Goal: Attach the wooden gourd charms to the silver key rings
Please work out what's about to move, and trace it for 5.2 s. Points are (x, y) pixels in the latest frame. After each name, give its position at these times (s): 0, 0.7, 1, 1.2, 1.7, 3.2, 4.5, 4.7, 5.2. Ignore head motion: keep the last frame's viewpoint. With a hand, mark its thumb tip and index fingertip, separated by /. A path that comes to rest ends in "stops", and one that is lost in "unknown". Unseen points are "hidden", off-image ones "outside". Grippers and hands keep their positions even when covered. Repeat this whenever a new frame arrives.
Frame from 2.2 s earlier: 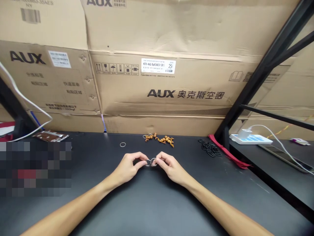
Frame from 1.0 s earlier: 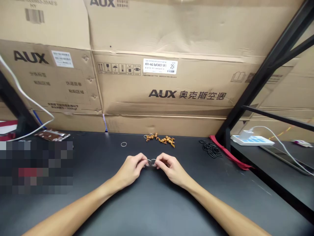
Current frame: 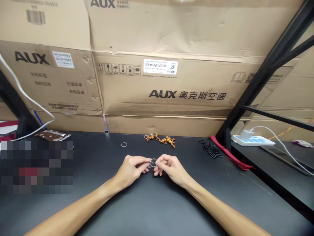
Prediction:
silver key ring: (154, 163) (159, 158) (159, 157) (159, 157) (156, 158) (149, 162) stops
silver key ring: (151, 165) (138, 154) (134, 150) stops
wooden gourd charm: (172, 142) (172, 142) (172, 142) (172, 142) (172, 143) (167, 166) (156, 167) (156, 167) (158, 165)
left hand: (150, 165)/(154, 162) (134, 156)/(138, 158) (133, 153)/(136, 155) (138, 157)/(139, 153) (155, 172)/(160, 162) (147, 163)/(147, 168) (148, 163)/(148, 168) (148, 163)/(150, 169) (149, 162)/(151, 168)
right hand: (156, 161)/(157, 166) (160, 160)/(160, 163) (161, 159)/(158, 160) (165, 154)/(163, 148) (172, 148)/(171, 149) (167, 155)/(166, 156) (160, 167)/(157, 169) (159, 167)/(156, 168) (160, 162)/(160, 167)

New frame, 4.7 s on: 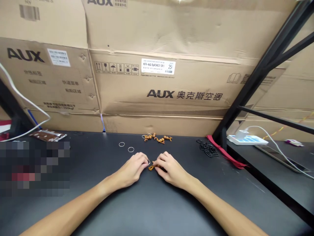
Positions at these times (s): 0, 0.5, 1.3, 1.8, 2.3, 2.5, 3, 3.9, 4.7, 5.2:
silver key ring: (148, 162) (147, 161) (148, 162) (151, 167) (148, 168) (148, 167) (148, 165) (149, 166) (148, 167) (145, 139)
wooden gourd charm: (153, 167) (155, 165) (155, 167) (156, 165) (155, 167) (155, 167) (155, 165) (155, 164) (157, 164) (152, 139)
left hand: (146, 163)/(148, 168) (147, 162)/(149, 167) (148, 163)/(149, 169) (149, 168)/(151, 174) (149, 172)/(147, 172) (147, 168)/(148, 171) (147, 168)/(148, 172) (147, 168)/(148, 171) (151, 174)/(146, 176) (149, 172)/(149, 159)
right hand: (157, 167)/(154, 168) (158, 162)/(158, 167) (156, 161)/(159, 169) (159, 161)/(159, 166) (157, 164)/(158, 169) (157, 163)/(158, 169) (157, 161)/(158, 167) (158, 161)/(158, 166) (157, 163)/(163, 173) (154, 168)/(153, 156)

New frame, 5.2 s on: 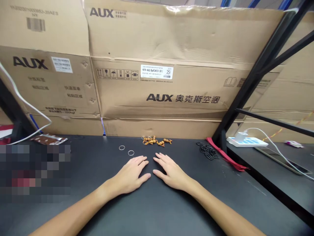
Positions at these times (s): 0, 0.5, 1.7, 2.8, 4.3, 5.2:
silver key ring: (131, 153) (131, 153) (131, 153) (145, 159) (147, 168) (147, 172)
wooden gourd charm: (160, 144) (160, 144) (161, 144) (160, 158) (154, 163) (155, 164)
left hand: (149, 175)/(149, 163) (149, 175)/(150, 163) (149, 175)/(150, 164) (147, 170)/(148, 163) (148, 169)/(147, 167) (150, 174)/(148, 174)
right hand: (155, 172)/(153, 159) (155, 172)/(153, 159) (158, 158)/(157, 148) (168, 161)/(157, 157) (155, 166)/(152, 164) (158, 166)/(154, 164)

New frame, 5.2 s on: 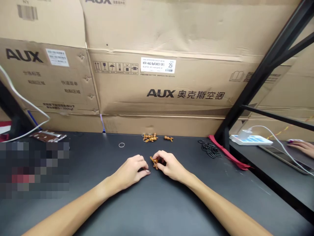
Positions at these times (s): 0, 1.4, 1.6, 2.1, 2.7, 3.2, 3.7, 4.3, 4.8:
silver key ring: (147, 170) (147, 171) (147, 171) (148, 169) (144, 165) (144, 165) (144, 164) (146, 163) (147, 164)
left hand: (150, 172)/(148, 172) (145, 159)/(146, 161) (145, 159)/(146, 160) (147, 169)/(146, 173) (143, 167)/(143, 170) (143, 166)/(141, 171) (142, 164)/(141, 170) (144, 162)/(144, 167) (146, 162)/(145, 168)
right hand: (158, 164)/(154, 162) (157, 166)/(154, 165) (158, 166)/(156, 164) (162, 166)/(153, 163) (158, 165)/(155, 164) (160, 167)/(156, 164) (159, 164)/(155, 166) (152, 161)/(154, 162) (151, 163)/(153, 163)

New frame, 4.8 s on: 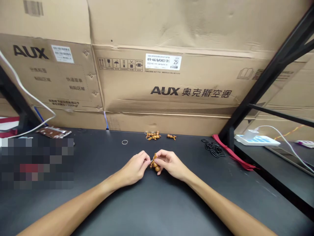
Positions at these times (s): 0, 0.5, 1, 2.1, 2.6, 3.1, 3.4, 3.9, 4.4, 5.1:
silver key ring: (150, 161) (150, 162) (150, 162) (148, 163) (148, 164) (149, 161) (148, 163) (148, 162) (149, 159) (145, 139)
wooden gourd charm: (156, 165) (156, 165) (155, 167) (154, 164) (154, 164) (157, 159) (154, 162) (156, 159) (154, 157) (151, 138)
left hand: (149, 160)/(148, 165) (149, 160)/(148, 166) (150, 160)/(149, 166) (149, 166)/(145, 165) (149, 164)/(147, 166) (147, 162)/(149, 167) (146, 163)/(147, 166) (147, 163)/(148, 167) (150, 166)/(147, 165) (146, 161)/(146, 151)
right hand: (154, 160)/(156, 161) (154, 159)/(156, 160) (153, 160)/(155, 161) (156, 166)/(157, 164) (155, 165)/(156, 164) (157, 161)/(159, 159) (155, 164)/(156, 161) (157, 161)/(157, 159) (156, 163)/(157, 164) (155, 163)/(154, 150)

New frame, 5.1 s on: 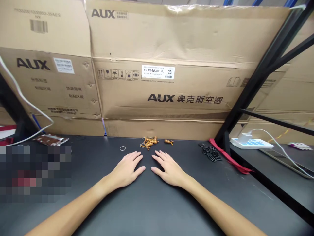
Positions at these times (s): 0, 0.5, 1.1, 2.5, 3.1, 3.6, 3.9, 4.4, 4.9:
silver key ring: (123, 148) (123, 148) (123, 148) (147, 165) (147, 168) (146, 168) (146, 168) (146, 168) (147, 164)
wooden gourd charm: (169, 142) (169, 142) (166, 143) (157, 158) (157, 161) (157, 164) stops
left hand: (144, 168)/(144, 157) (144, 168)/(143, 157) (144, 168)/(143, 157) (146, 171)/(149, 167) (146, 170)/(146, 170) (145, 169)/(144, 172) (145, 168)/(144, 173) (146, 170)/(144, 171) (144, 165)/(145, 168)
right hand: (153, 169)/(152, 156) (153, 169)/(152, 156) (167, 150)/(166, 144) (155, 161)/(155, 159) (157, 164)/(153, 162) (157, 166)/(155, 164) stops

